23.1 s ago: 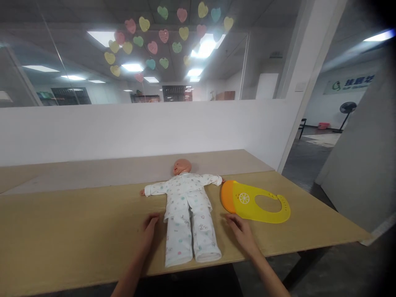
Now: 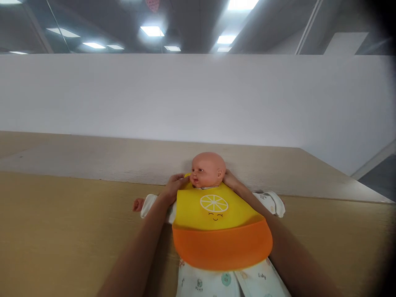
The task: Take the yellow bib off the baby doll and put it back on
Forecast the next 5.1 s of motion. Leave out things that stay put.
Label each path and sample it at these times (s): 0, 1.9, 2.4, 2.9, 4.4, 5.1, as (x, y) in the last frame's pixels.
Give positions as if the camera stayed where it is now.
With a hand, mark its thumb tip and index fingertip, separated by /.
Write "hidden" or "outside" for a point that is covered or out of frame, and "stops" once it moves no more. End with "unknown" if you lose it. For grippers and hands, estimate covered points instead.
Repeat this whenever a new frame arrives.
yellow bib with orange pocket: (217, 221) (213, 218) (205, 209) (208, 203) (211, 213) (211, 213)
baby doll in white pajamas: (223, 272) (220, 268) (217, 254) stops
left hand: (189, 176)/(192, 181) (189, 178)/(188, 180) (179, 182)/(177, 185) unknown
right hand: (213, 165)/(208, 169) (213, 173)/(214, 185) (227, 174)/(220, 178) (247, 195)/(234, 190) (266, 236)/(253, 215) (264, 274)/(265, 258)

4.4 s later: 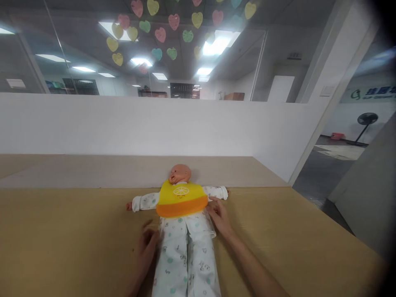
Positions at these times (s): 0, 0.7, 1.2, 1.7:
left hand: (158, 231)/(149, 225) (159, 240)/(154, 234) (160, 239)/(154, 242) unknown
right hand: (208, 204)/(211, 202) (208, 226)/(218, 228) (210, 230)/(216, 231) (216, 217)/(218, 224)

